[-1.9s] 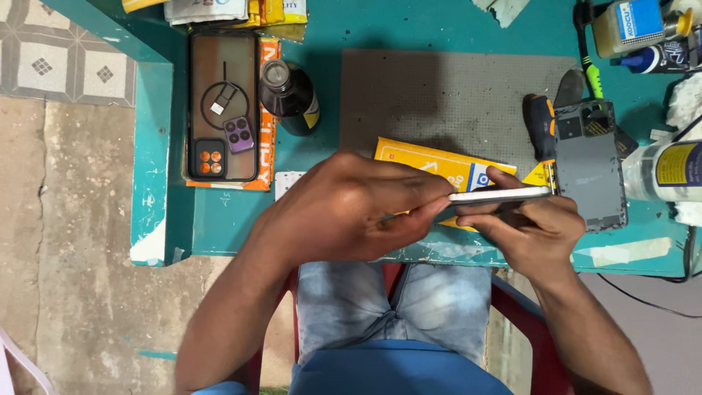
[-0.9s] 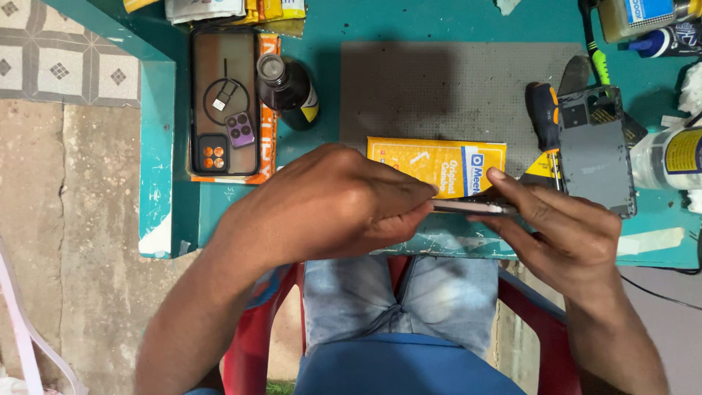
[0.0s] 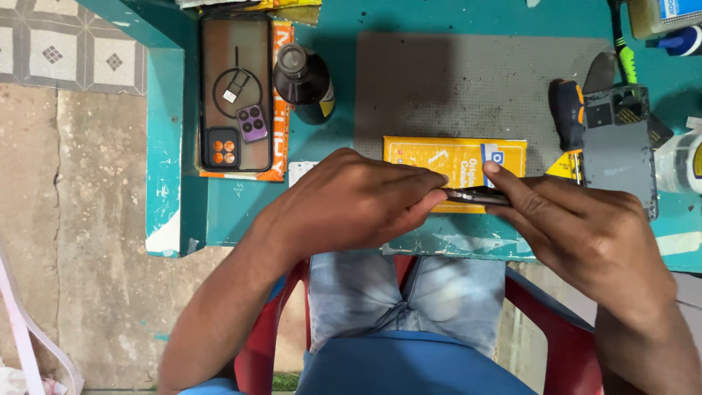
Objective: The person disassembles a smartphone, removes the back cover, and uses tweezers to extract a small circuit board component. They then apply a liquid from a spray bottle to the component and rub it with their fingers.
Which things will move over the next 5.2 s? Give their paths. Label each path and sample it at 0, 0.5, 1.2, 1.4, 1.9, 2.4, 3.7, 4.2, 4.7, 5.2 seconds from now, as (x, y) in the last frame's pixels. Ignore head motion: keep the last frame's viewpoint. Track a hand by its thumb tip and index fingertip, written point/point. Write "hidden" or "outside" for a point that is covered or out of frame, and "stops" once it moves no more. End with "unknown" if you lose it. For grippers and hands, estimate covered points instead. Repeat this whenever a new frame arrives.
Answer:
opened smartphone body with battery: (472, 199) (451, 177) (440, 188) (442, 190) (458, 195) (468, 192) (465, 218) (466, 219) (468, 226) (469, 232)
black phone midframe: (472, 194) (445, 170) (434, 178) (438, 180) (464, 181) (481, 177) (478, 145) (483, 130) (498, 80) (482, 40)
small black speaker module: hidden hidden hidden hidden hidden hidden (494, 115) (494, 93) stops
left hand: (437, 206)/(433, 192) (409, 183)/(421, 165) (395, 203)/(407, 179) (394, 201)/(412, 182) (397, 206)/(408, 177) (388, 192)/(399, 178) (398, 182)/(402, 154) (392, 155)/(395, 127) (409, 89)/(410, 64) (411, 23)/(417, 23)
right hand: (497, 216)/(493, 167) (491, 195)/(472, 149) (503, 198)/(454, 164) (489, 196)/(455, 157) (480, 204)/(478, 143) (486, 200)/(527, 191) (497, 236)/(513, 240) (498, 235)/(512, 249) (496, 238)/(508, 253) (501, 252)/(505, 257)

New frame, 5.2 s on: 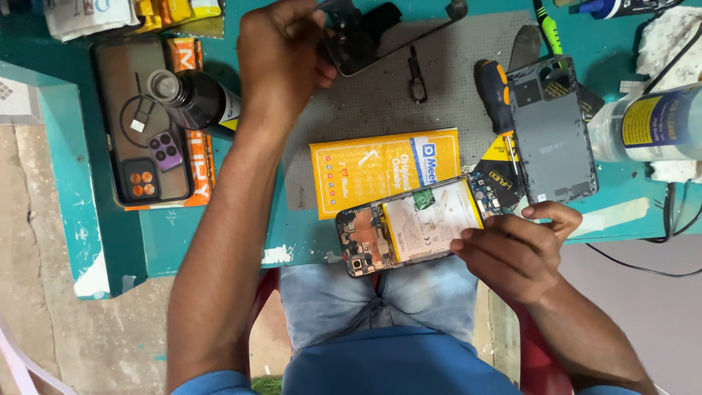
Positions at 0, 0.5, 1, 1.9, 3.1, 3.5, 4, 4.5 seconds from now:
opened smartphone body with battery: (417, 225) (419, 198) (397, 177) (381, 180) stops
black phone midframe: (389, 22) (384, 26) (373, 37) stops
left hand: (319, 13)/(328, 11) (325, 15)/(313, 30) (357, 151)/(335, 99) (341, 224)/(337, 148) (395, 230)/(415, 195) stops
right hand: (452, 241)/(454, 247) (448, 215)/(459, 216) (432, 197)/(427, 183) (433, 230)/(455, 172) (472, 182)/(452, 180) (470, 183)/(449, 180) (473, 185)/(452, 183) (465, 184)/(444, 190)

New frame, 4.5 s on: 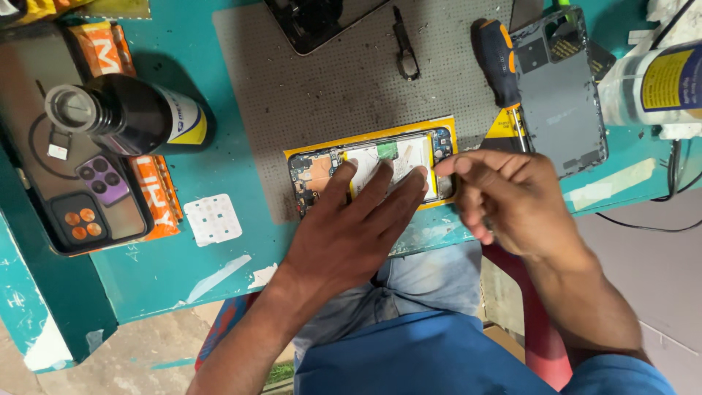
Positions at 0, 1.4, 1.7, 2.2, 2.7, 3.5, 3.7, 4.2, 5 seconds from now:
opened smartphone body with battery: (371, 173) (372, 169) (365, 169) (364, 165) (369, 159) (370, 160) (369, 160) stops
gray phone back cover: (559, 94) (559, 94) (559, 94) (559, 94) (566, 82) (604, 32) (535, 29) (502, 37) (502, 37)
left hand: (397, 223)/(415, 182) (397, 217)/(419, 172) (390, 208)/(431, 167) (396, 206)/(424, 157) (393, 199)/(424, 144) (390, 200)/(426, 146) (389, 200)/(426, 148) (392, 202)/(426, 147) (396, 203)/(421, 151)
right hand: (467, 161)/(443, 169) (438, 219)/(437, 162) (458, 205)/(434, 162) (542, 121)/(563, 101) (557, 137)/(594, 107) (673, 76)/(689, 61) (613, 78)/(637, 65) (566, 144)/(575, 145) (583, 144)/(591, 134)

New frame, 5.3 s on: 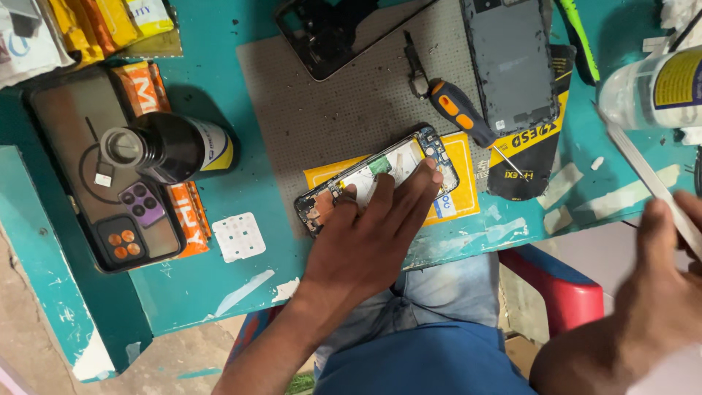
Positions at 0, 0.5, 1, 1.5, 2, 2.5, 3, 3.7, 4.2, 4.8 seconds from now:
metal tweezers: (656, 187) (609, 219) (553, 162) (532, 160) (534, 142) (525, 121) (522, 114) (545, 115) (541, 174) (556, 222)
right hand: (646, 220)/(667, 207) (590, 232)/(608, 221) (546, 155)/(544, 155) (525, 151)/(529, 154) (526, 130)/(523, 137) (516, 114)/(514, 116) (515, 107)/(511, 110) (541, 114)/(541, 106) (535, 167)/(545, 165) (527, 196)/(549, 198)

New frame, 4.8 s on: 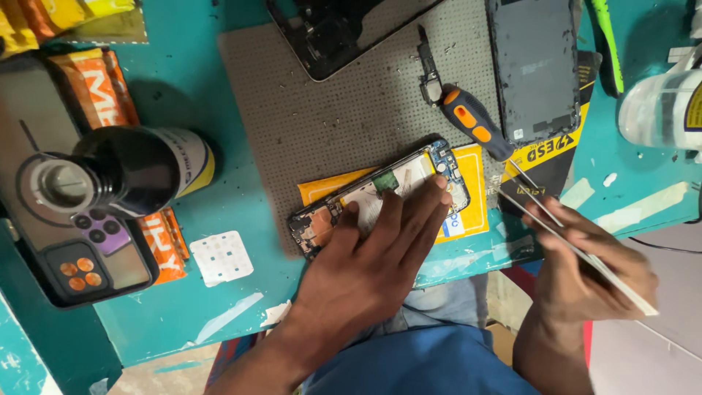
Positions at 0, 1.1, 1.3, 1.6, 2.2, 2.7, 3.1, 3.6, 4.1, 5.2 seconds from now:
metal tweezers: (581, 252) (555, 206) (554, 210) (498, 176) hidden hidden hidden hidden hidden (543, 193)
left hand: (413, 245)/(434, 194) (401, 244)/(427, 197) (400, 240)/(425, 193) (397, 243)/(427, 193) (408, 243)/(424, 190) (407, 244)/(421, 189) (405, 243)/(420, 187) (402, 245)/(422, 188) (404, 245)/(420, 188) (402, 245)/(426, 195)
right hand: (551, 222)/(574, 224) (545, 222)/(558, 208) (546, 223)/(565, 203) (479, 213)/(496, 192) (452, 182)/(454, 159) (442, 173)/(461, 166) (444, 169)/(463, 161) (443, 167)/(464, 163) (446, 169)/(463, 164) (508, 194)/(539, 165)

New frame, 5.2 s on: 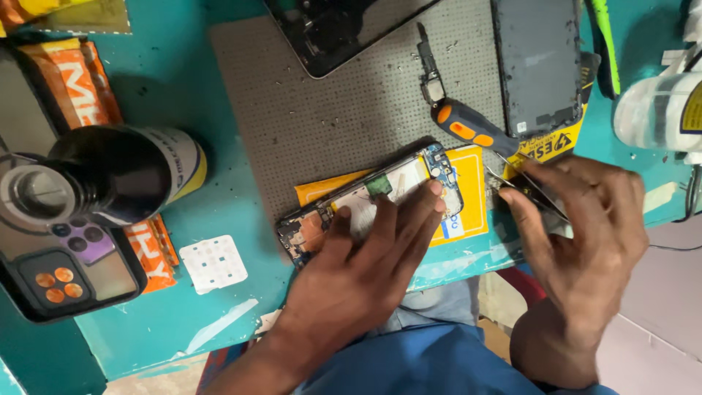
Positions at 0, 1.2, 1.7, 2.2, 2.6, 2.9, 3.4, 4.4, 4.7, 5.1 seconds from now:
opened smartphone body with battery: (369, 208) (373, 205) (372, 207) (373, 207) (372, 209) (378, 206) (382, 205) stops
metal tweezers: (543, 197) (495, 224) (495, 228) (490, 230) (491, 231) (495, 229) (499, 230) (504, 224) (503, 224) (518, 221)
left hand: (402, 251)/(427, 200) (405, 249)/(431, 198) (408, 249)/(431, 199) (411, 253)/(430, 201) (410, 250)/(431, 200) (420, 253)/(436, 200) (423, 200)/(427, 180) (441, 194)/(441, 176) (446, 192)/(439, 178) (454, 197)/(435, 175)
right hand: (507, 198)/(540, 169) (478, 222)/(495, 207) (470, 222)/(490, 208) (467, 219)/(492, 210) (467, 218)/(490, 210) (471, 218)/(494, 206) (465, 214)/(493, 205) (484, 215)/(503, 203) (482, 214)/(502, 205) (494, 201)/(515, 202)

